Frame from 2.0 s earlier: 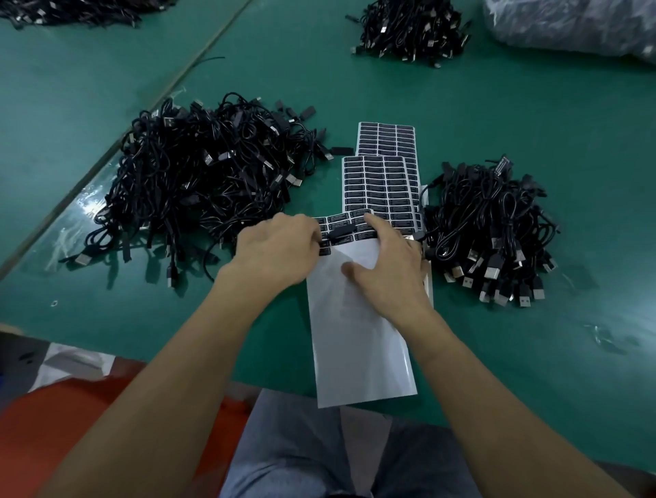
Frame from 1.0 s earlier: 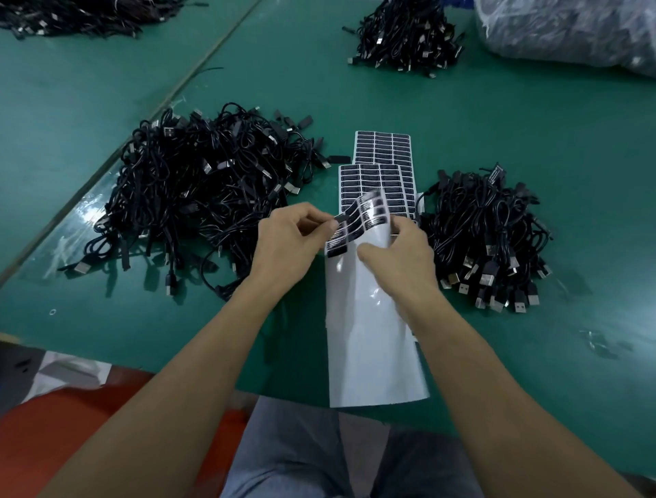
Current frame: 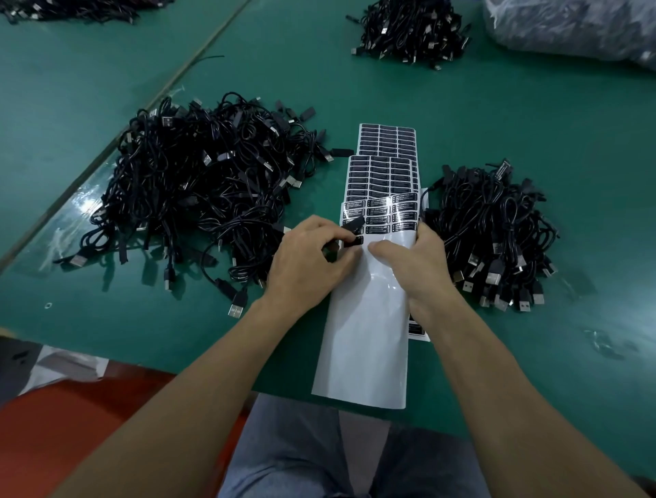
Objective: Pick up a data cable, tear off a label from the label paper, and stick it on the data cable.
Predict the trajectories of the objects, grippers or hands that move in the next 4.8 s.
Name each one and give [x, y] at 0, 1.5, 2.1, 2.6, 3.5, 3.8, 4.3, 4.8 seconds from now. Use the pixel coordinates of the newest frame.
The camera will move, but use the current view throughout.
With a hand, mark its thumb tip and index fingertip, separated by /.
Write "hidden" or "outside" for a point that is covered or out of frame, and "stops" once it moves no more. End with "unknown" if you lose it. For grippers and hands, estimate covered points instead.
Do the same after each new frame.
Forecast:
coiled black USB data cable: [256, 273] [256, 275] [255, 276] [254, 276] [357, 231] [356, 235] stops
small black sticker label: hidden hidden [356, 237] [353, 236] [371, 222] [369, 225] stops
left hand: [356, 248]/[351, 239] [345, 236]/[343, 242] [347, 233]/[343, 235] [345, 232]/[344, 237] [352, 241]/[361, 227] [357, 249]/[362, 240] [359, 251]/[371, 240] [359, 250]/[370, 235]
right hand: [371, 252]/[381, 233] [367, 252]/[388, 230] [349, 254]/[358, 239] [350, 238]/[355, 240] [371, 230]/[370, 236] [371, 230]/[368, 236] [368, 232]/[363, 237] [367, 233]/[363, 240]

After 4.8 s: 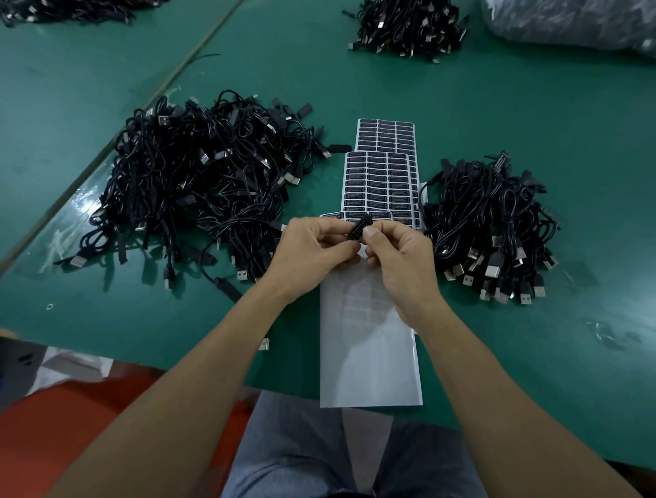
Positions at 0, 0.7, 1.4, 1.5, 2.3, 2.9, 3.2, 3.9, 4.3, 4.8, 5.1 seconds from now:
coiled black USB data cable: [354, 233] [355, 233] [355, 234] [355, 233] [356, 230] [356, 230] [356, 230] [356, 230] [359, 230] [321, 271] [353, 261]
small black sticker label: [363, 223] [363, 222] [363, 223] [364, 222] [363, 222] [363, 222] [362, 222] [362, 223] [363, 225] [345, 168] [315, 155]
left hand: [358, 245]/[368, 230] [361, 248]/[368, 232] [360, 251]/[360, 236] [360, 251]/[359, 236] [355, 240]/[360, 236] [355, 240]/[361, 233] [354, 240]/[361, 238] [354, 240]/[362, 237] [364, 235]/[366, 243] [349, 176]/[344, 179] [321, 159]/[317, 168]
right hand: [365, 229]/[362, 235] [366, 229]/[361, 235] [365, 230]/[361, 235] [365, 230]/[361, 234] [365, 230]/[361, 234] [366, 229]/[360, 234] [366, 229]/[362, 234] [361, 222]/[360, 221] [370, 219]/[357, 228] [346, 213]/[336, 227] [339, 228]/[336, 229]

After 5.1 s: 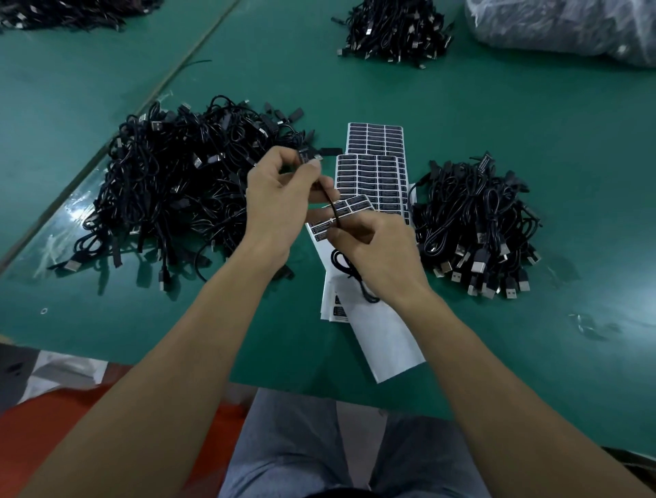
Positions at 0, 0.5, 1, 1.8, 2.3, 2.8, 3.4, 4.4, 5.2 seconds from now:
white label backing sheet with a few black labels: [365, 285] [365, 285] [365, 285] [367, 286] [358, 294] [353, 295] stops
coiled black USB data cable: [345, 261] [473, 169] [471, 181] [477, 208] hidden hidden hidden hidden hidden
coiled black USB data cable: hidden hidden hidden [262, 233] [291, 188] [311, 201] [291, 202] [277, 216] [341, 220]
small black sticker label: [306, 158] [465, 100] hidden hidden hidden hidden hidden hidden hidden
left hand: [313, 162]/[309, 171] [274, 201]/[270, 193] [268, 201]/[251, 176] [268, 233]/[267, 221] [296, 170]/[291, 160] [268, 146]/[269, 145] [257, 147]/[256, 151] [260, 184]/[262, 171] [331, 226]/[330, 224]
right hand: [332, 228]/[328, 230] [468, 156]/[463, 189] [455, 161]/[473, 144] [347, 251]/[364, 235] [328, 259]/[359, 228] [341, 243]/[345, 198] [279, 261]/[319, 217] [343, 240]/[329, 235] [384, 216]/[375, 205]

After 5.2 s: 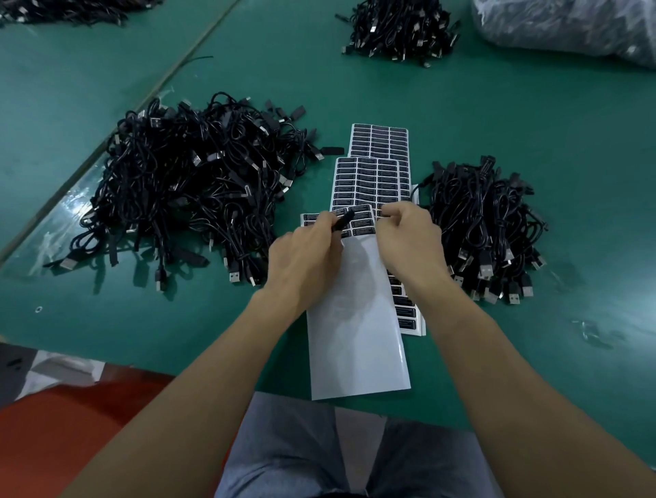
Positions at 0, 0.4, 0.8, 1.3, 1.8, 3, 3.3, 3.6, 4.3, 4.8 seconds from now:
white label backing sheet with a few black labels: [352, 299] [339, 305] [341, 306] [342, 310] [338, 313] [336, 314] stops
coiled black USB data cable: [342, 221] [338, 218] [345, 222] [351, 241] [342, 240] [332, 236] [349, 215] [356, 228] [355, 235] [355, 236]
small black sticker label: hidden hidden hidden hidden [380, 240] [366, 222] [375, 216] [372, 222] [364, 227] [362, 227]
left hand: [331, 227]/[331, 224] [337, 219]/[323, 241] [349, 223]/[351, 204] [369, 241]/[366, 235] [361, 235]/[367, 239] [348, 231]/[358, 224] [358, 225]/[352, 199] [356, 240]/[372, 244] [355, 247]/[369, 246] [358, 246]/[367, 249]
right hand: [386, 217]/[377, 206] [371, 242]/[358, 239] [371, 236]/[378, 228] [377, 237]/[389, 234] [378, 241]/[386, 240] [365, 227]/[363, 234] [376, 221]/[372, 231] [373, 229]/[369, 237] [365, 234]/[362, 242] [363, 233]/[361, 242]

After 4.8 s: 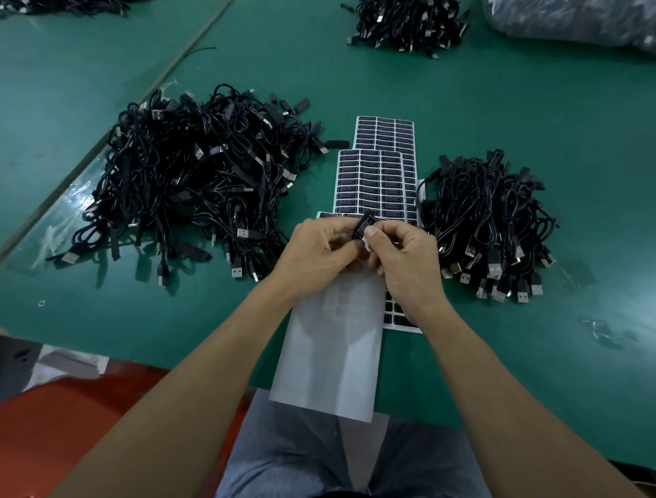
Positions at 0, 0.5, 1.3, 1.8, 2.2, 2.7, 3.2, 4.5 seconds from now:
coiled black USB data cable: [359, 231] [358, 232] [357, 232] [360, 228] [359, 226] [360, 229] [361, 230] [467, 147]
small black sticker label: [366, 222] [365, 223] [364, 223] [365, 222] [364, 220] [365, 222] [367, 226] [418, 116]
left hand: [361, 242]/[371, 245] [362, 242]/[368, 246] [363, 244]/[371, 243] [357, 235]/[368, 242] [356, 236]/[367, 243] [360, 236]/[371, 242] [361, 239]/[359, 237] [373, 286]/[353, 229]
right hand: [367, 228]/[365, 237] [367, 228]/[364, 237] [367, 228]/[366, 236] [365, 230]/[365, 237] [364, 228]/[368, 235] [361, 225]/[367, 225] [374, 217]/[364, 237] [448, 159]/[448, 151]

